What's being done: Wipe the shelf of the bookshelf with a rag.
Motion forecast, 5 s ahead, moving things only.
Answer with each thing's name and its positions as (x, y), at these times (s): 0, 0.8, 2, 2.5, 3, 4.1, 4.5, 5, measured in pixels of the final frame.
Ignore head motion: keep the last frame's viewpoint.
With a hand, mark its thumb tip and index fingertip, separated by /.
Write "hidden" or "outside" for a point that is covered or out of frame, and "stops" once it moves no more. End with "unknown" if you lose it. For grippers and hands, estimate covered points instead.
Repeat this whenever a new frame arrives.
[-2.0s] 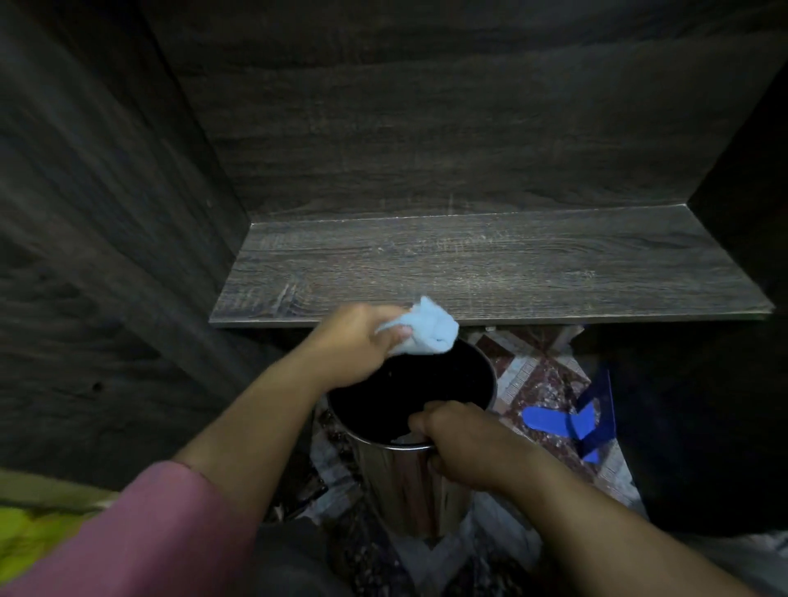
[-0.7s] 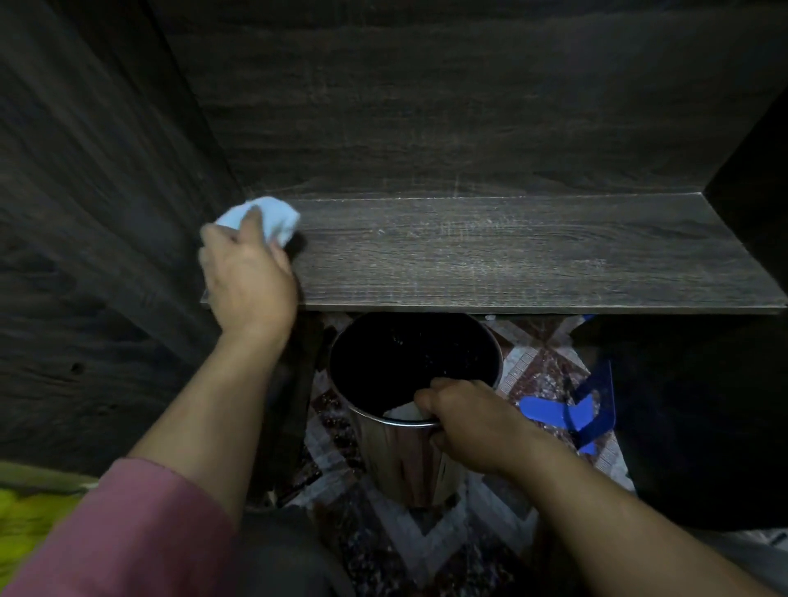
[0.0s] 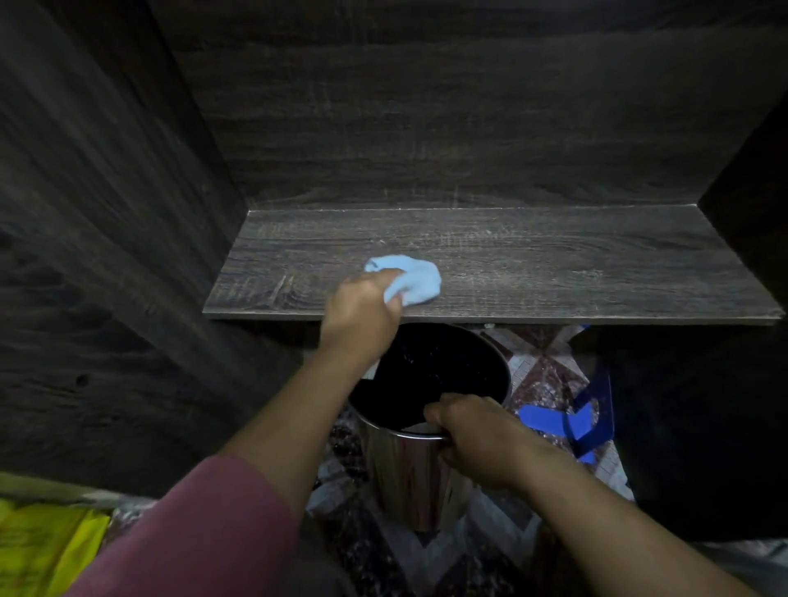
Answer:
light blue rag: (406, 278) (400, 212) (398, 213) (422, 270) (386, 231) (424, 310) (407, 272) (420, 288)
shiny metal waste bin: (425, 418) (432, 402) (433, 402) (430, 408) (433, 416) (430, 430) (435, 424) (440, 422)
left hand: (395, 291)/(399, 273) (412, 232)/(409, 202) (410, 223)/(412, 201) (425, 280)/(428, 268) (383, 246)/(379, 221) (425, 313)/(417, 302) (406, 285)/(391, 271) (426, 290)/(415, 279)
right hand: (443, 433)/(426, 419) (449, 410)/(428, 398) (447, 414)/(433, 403) (450, 419)/(429, 409) (457, 420)/(437, 411) (454, 432)/(436, 430) (464, 425)/(441, 422) (463, 423)/(446, 419)

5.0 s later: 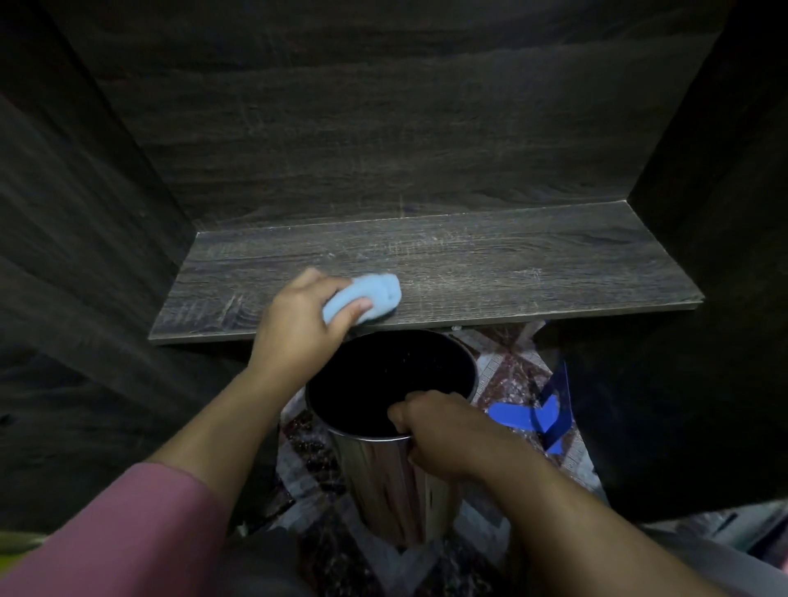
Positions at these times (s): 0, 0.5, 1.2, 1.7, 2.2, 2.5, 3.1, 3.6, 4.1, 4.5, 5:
light blue rag: (362, 298) (431, 200) (489, 295) (452, 227) (489, 250) (464, 209) (460, 309) (205, 279) (398, 343) (288, 209) (279, 233)
shiny metal waste bin: (392, 428) (454, 389) (503, 391) (490, 394) (493, 410) (489, 399) (495, 414) (420, 411) (420, 423) (413, 409) (390, 404)
left hand: (367, 300)/(358, 289) (434, 217)/(430, 192) (489, 294)/(491, 285) (462, 232)/(459, 217) (486, 249)/(483, 234) (466, 212)/(467, 193) (457, 304)/(462, 301) (221, 285)/(197, 279) (402, 329)/(406, 329) (286, 213)/(283, 192) (285, 233)/(274, 221)
right hand: (414, 428)/(398, 425) (465, 394)/(462, 389) (527, 405)/(522, 397) (524, 407)/(506, 402) (524, 422)/(507, 427) (518, 401)/(513, 404) (527, 416)/(514, 417) (454, 411)/(447, 415) (451, 422)/(434, 424) (439, 411)/(424, 408) (418, 402)/(399, 404)

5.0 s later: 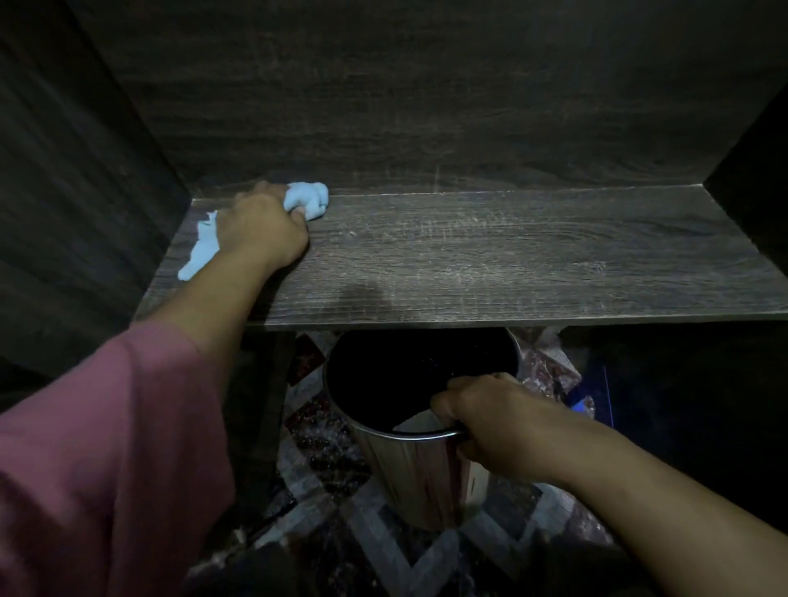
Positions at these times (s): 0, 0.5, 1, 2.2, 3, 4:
light blue rag: (289, 204) (401, 246) (334, 196) (439, 227) (437, 243) (489, 310)
shiny metal waste bin: (422, 418) (398, 420) (433, 416) (451, 394) (463, 389) (475, 393)
left hand: (297, 205)/(285, 190) (389, 244)/(400, 232) (338, 191)/(331, 187) (421, 244)/(432, 215) (423, 275)/(404, 221) (449, 335)/(457, 305)
right hand: (455, 418)/(433, 419) (433, 422)/(405, 416) (470, 421)/(451, 421) (486, 417)/(467, 403) (479, 465)/(476, 420) (514, 339)/(487, 309)

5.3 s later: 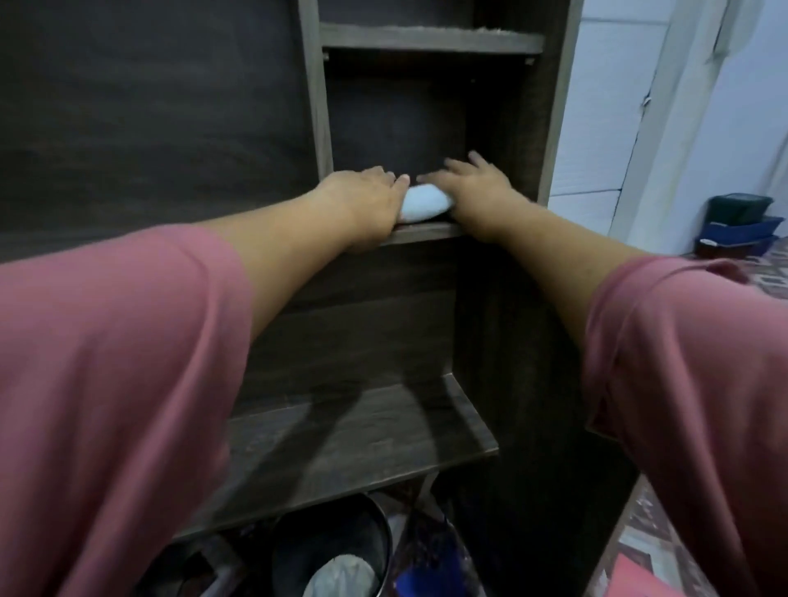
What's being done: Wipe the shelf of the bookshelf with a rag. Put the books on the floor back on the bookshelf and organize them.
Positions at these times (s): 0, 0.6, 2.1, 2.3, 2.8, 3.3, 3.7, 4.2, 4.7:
bunch of pink books: (640, 581) (640, 581) outside outside outside outside (383, 519) (241, 479) (255, 462)
left hand: (402, 211)/(405, 169) (407, 253)/(403, 207) outside outside outside outside (282, 537)/(294, 513) (151, 567)/(164, 538) (187, 553)/(199, 513)
right hand: (444, 204)/(425, 171) (472, 261)/(477, 208) outside outside outside outside (415, 537)/(396, 510) (265, 510)/(245, 487) (282, 524)/(268, 470)

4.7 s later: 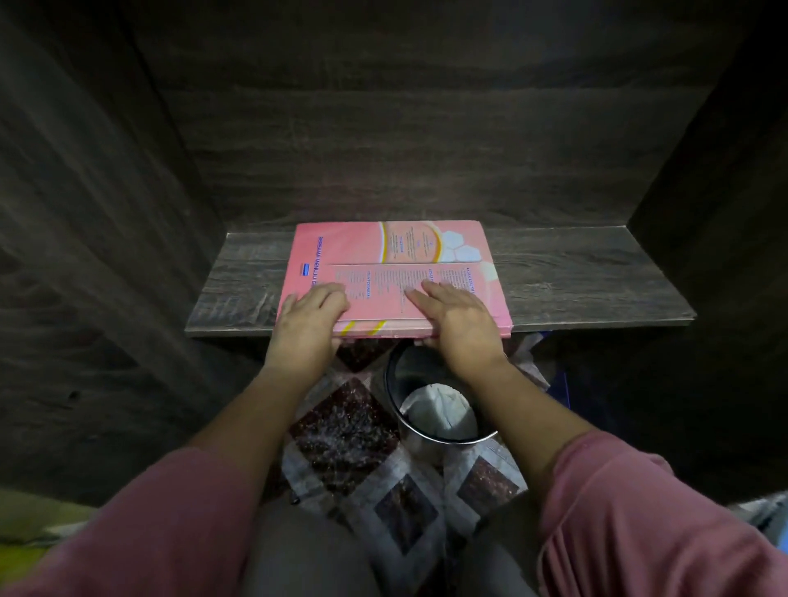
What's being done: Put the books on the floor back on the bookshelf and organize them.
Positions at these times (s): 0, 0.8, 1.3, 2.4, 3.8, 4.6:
bunch of pink books: (392, 278) (388, 316) stops
bunch of books with blue science cover: (766, 526) (766, 526) outside outside (401, 266) (431, 309)
left hand: (330, 347)/(341, 313) outside outside outside (392, 343)/(353, 288) outside
right hand: (423, 342)/(411, 287) outside outside outside (424, 353)/(421, 271) outside

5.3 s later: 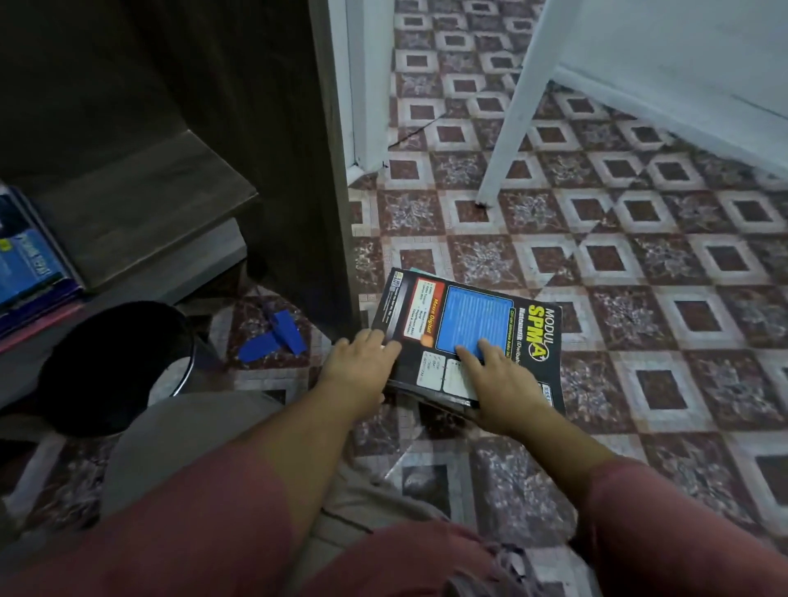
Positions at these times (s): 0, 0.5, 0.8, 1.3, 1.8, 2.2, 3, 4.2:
bunch of books with black SPM cover: (468, 338) (472, 290) (378, 302) outside outside outside (34, 249) (34, 249)
bunch of books with colorful purple and white covers: hidden (455, 383) (455, 383) (455, 383) (455, 383) (455, 383) (462, 342) (452, 317)
left hand: (383, 389)/(397, 339) (406, 324)/(421, 263) (304, 285)/(295, 257) outside outside outside (401, 363)/(408, 329) (390, 343)/(405, 308)
right hand: (461, 407)/(460, 340) (495, 289)/(484, 273) (375, 278)/(363, 243) outside (3, 321)/outside (2, 338)/outside (461, 417)/(465, 354) (451, 344)/(450, 325)

